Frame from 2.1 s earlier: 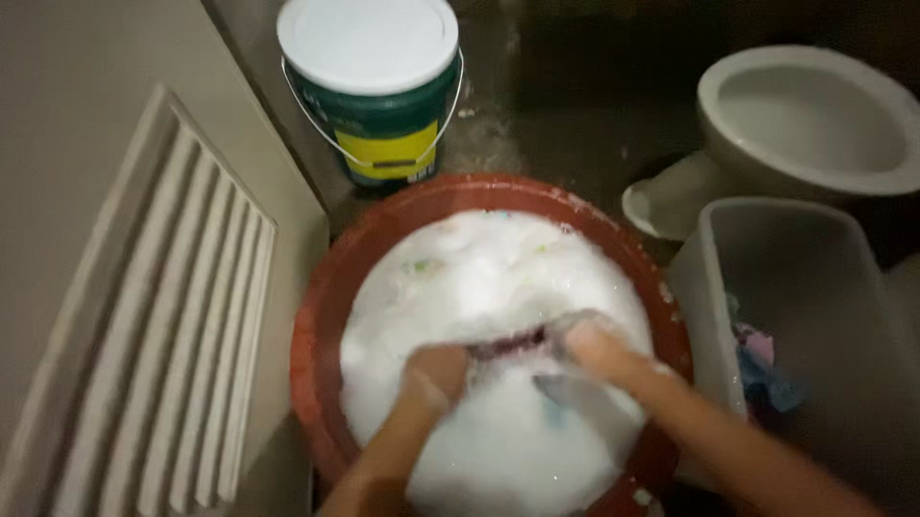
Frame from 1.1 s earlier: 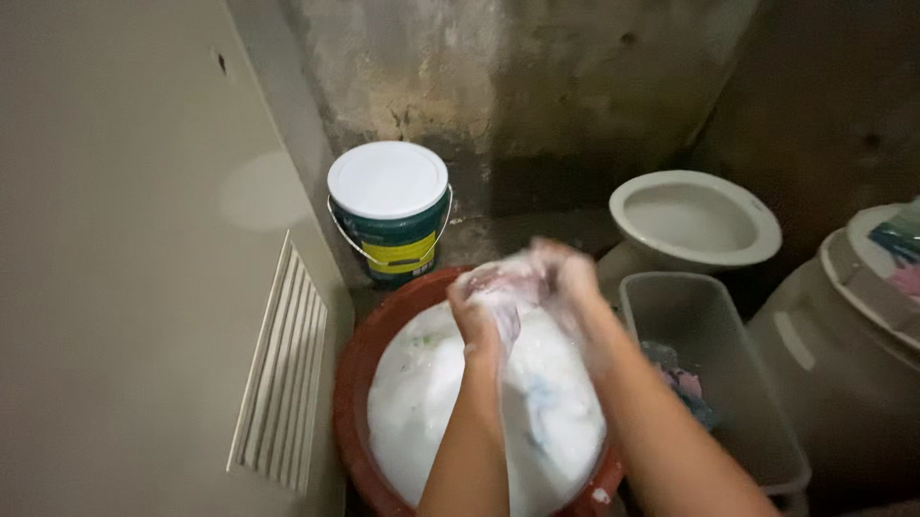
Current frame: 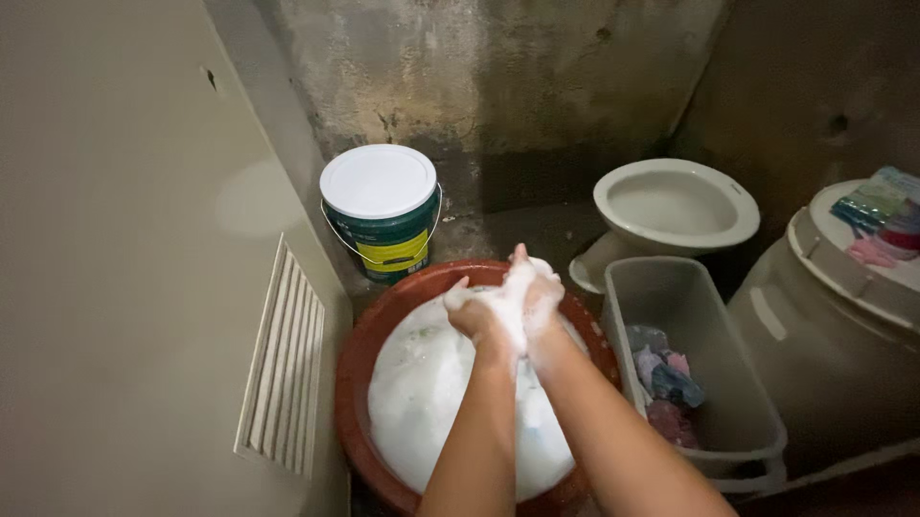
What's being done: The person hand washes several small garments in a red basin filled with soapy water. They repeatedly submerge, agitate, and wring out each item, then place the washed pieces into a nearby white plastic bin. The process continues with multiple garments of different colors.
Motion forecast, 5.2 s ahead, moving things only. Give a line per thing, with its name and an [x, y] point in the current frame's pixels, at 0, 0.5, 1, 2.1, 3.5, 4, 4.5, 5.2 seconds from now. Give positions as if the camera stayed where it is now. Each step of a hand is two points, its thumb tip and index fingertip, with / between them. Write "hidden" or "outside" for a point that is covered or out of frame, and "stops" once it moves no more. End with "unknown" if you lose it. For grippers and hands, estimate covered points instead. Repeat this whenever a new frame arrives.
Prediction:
mauve patterned garment: [506, 302] [491, 315] [498, 323] [745, 281] [638, 344] stops
light green garment: hidden hidden hidden hidden hidden [450, 353] [477, 256] [494, 305]
left hand: [468, 289]/[474, 284] [451, 294]/[472, 304] [467, 306]/[483, 318] [708, 278]/[724, 297] [439, 401]/[430, 408] [404, 357]/[411, 363] [456, 250]/[478, 247] [461, 290]/[459, 277]
right hand: [519, 249]/[512, 264] [490, 288]/[491, 300] [493, 298]/[496, 307] [717, 266]/[754, 265] [469, 365]/[469, 371] [461, 331]/[459, 336] [460, 257]/[469, 241] [522, 265]/[518, 270]

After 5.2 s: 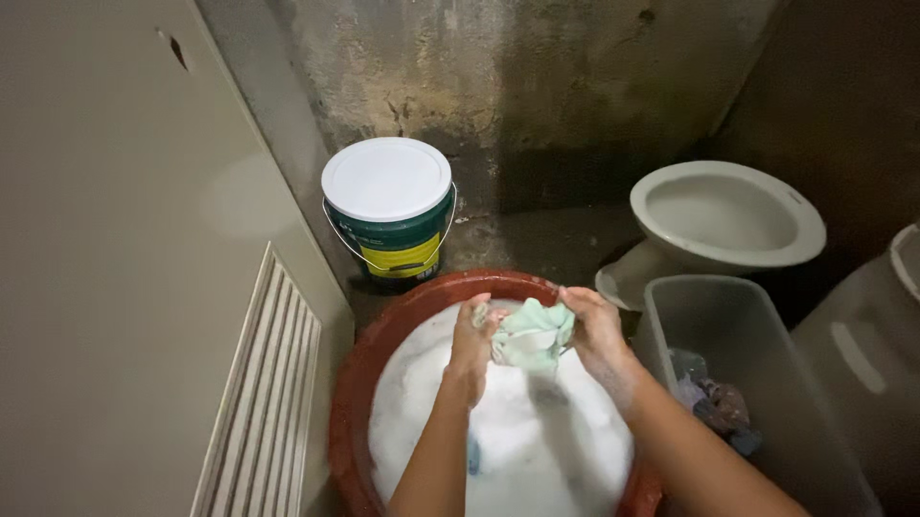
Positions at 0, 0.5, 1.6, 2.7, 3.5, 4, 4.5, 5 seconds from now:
light green garment: [532, 335] [534, 329] [431, 330] hidden [434, 357] stops
peach patterned garment: hidden hidden [427, 445] [479, 336] [513, 369] [506, 386] [489, 393] [468, 397]
left hand: [494, 316]/[491, 299] [487, 322]/[456, 289] [431, 315]/[418, 285] [473, 299]/[475, 299] [492, 359]/[508, 361] [483, 374]/[488, 384] [452, 421]/[439, 409] [516, 400]/[511, 388]
right hand: [566, 289]/[560, 295] [574, 298]/[567, 288] [546, 364]/[540, 367] [499, 355]/[487, 370] [504, 347]/[512, 353] [531, 340]/[537, 365] [520, 423]/[513, 420] [506, 373]/[500, 376]

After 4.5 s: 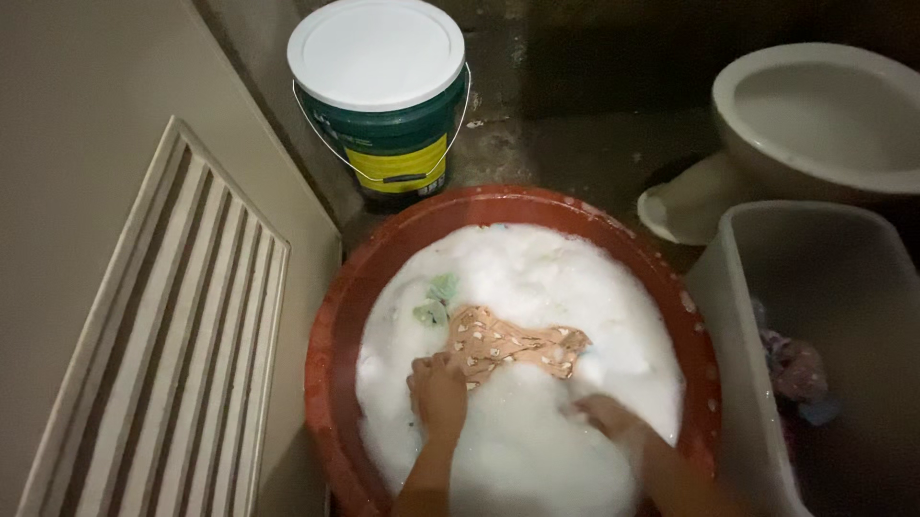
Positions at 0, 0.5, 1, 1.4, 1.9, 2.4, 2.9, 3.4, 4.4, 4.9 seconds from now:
peach patterned garment: [506, 346] [482, 353] [522, 346] [547, 320] [520, 317] [562, 339] [582, 307] [534, 340] [565, 319] [550, 363]
left hand: [459, 374]/[446, 359] [537, 355]/[531, 341] [530, 338]/[537, 319] [537, 288]/[533, 286] [492, 314]/[475, 259] [545, 317]/[547, 317] [546, 326]/[555, 330] [553, 294]/[573, 295] [541, 332]/[546, 335] [567, 301]/[581, 303]
right hand: [542, 384]/[532, 379] [532, 329]/[524, 332] [578, 341]/[577, 324] [558, 298]/[555, 285] [556, 331]/[560, 331] [554, 327]/[565, 330] [596, 281]/[583, 278] [534, 293]/[537, 288] [576, 303]/[562, 268] [548, 295]/[543, 297]

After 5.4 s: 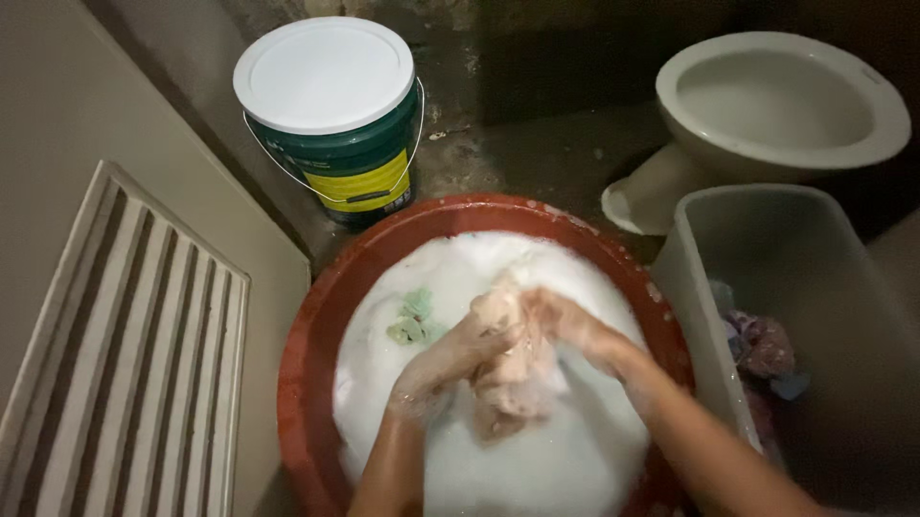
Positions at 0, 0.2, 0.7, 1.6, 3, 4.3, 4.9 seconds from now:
peach patterned garment: [510, 359] [518, 329] [524, 388] [522, 317] [500, 371] [520, 351] [504, 341]
left hand: [503, 309]/[525, 321] [490, 314]/[511, 322] [517, 314]/[515, 324] [521, 310]/[534, 308] [513, 322]/[531, 312] [532, 304]/[549, 298] [481, 309]/[496, 299]
right hand: [535, 314]/[520, 296] [555, 306]/[539, 294] [518, 319]/[511, 317] [497, 314]/[488, 310] [490, 315]/[500, 316] [514, 283]/[511, 301] [528, 344]/[510, 339]

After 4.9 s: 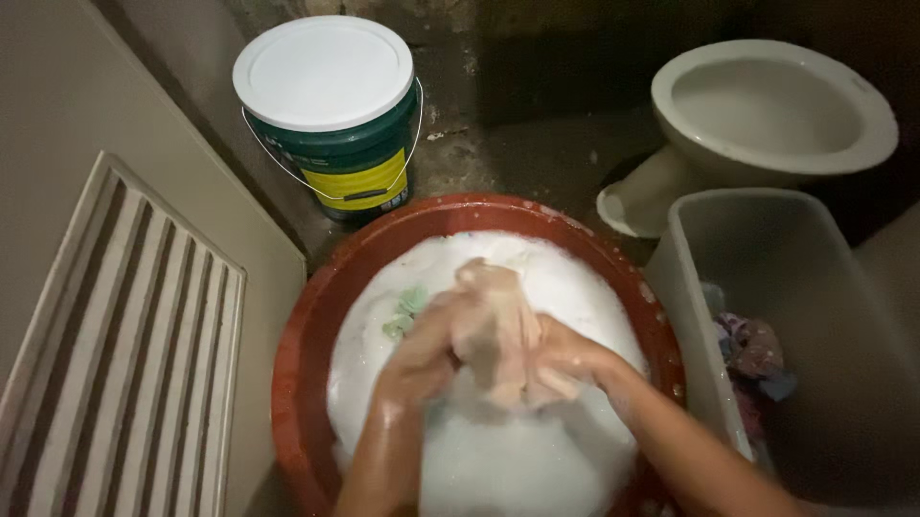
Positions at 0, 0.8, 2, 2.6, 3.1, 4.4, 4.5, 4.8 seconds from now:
peach patterned garment: [500, 333] [493, 336] [523, 320] [511, 352] [499, 292] [539, 353] [547, 339] [531, 339]
left hand: [478, 300]/[493, 291] [515, 323]/[530, 323] [495, 336]/[480, 304] [515, 315]/[534, 305] [508, 325]/[484, 268] [543, 337]/[554, 347] [545, 350]/[549, 359] [505, 344]/[508, 333]
right hand: [524, 337]/[506, 332] [496, 351]/[503, 338] [550, 290]/[535, 290] [495, 308]/[500, 326] [525, 301]/[515, 293] [548, 275]/[545, 294] [570, 257]/[568, 281] [560, 336]/[552, 322]

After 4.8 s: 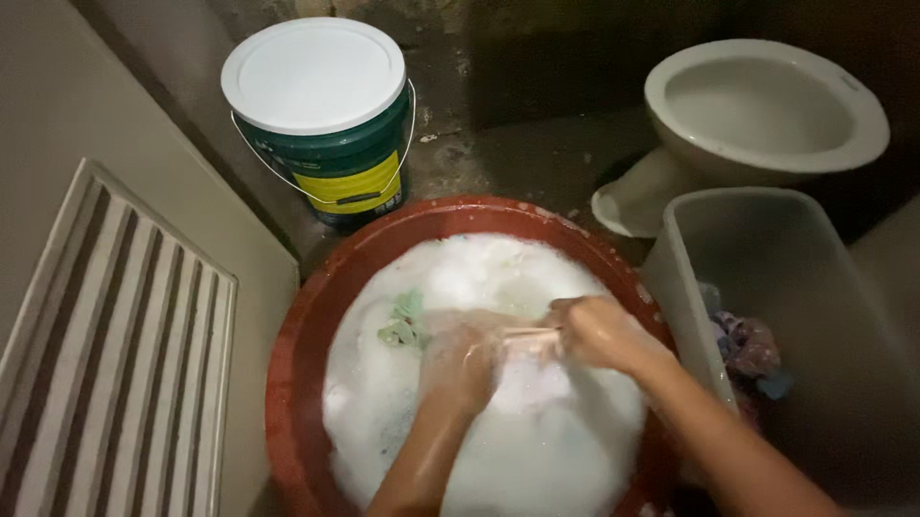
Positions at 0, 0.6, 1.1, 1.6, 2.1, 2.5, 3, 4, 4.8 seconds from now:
peach patterned garment: [528, 345] [517, 365] [532, 349] [526, 326] [507, 374] [518, 351] [516, 369] [509, 386] [529, 325]
left hand: [501, 351]/[504, 340] [536, 330]/[548, 329] [538, 360]/[542, 347] [449, 331]/[459, 321] [499, 337]/[527, 330] [459, 325]/[489, 321] [477, 334]/[518, 337] [536, 362]/[544, 344] [507, 358]/[518, 344]
right hand: [556, 342]/[548, 328] [515, 291]/[523, 308] [520, 262]/[515, 274] [552, 309]/[545, 297] [508, 332]/[508, 322] [542, 274]/[540, 300] [543, 386]/[523, 332] [512, 328]/[513, 319] [558, 273]/[532, 287]

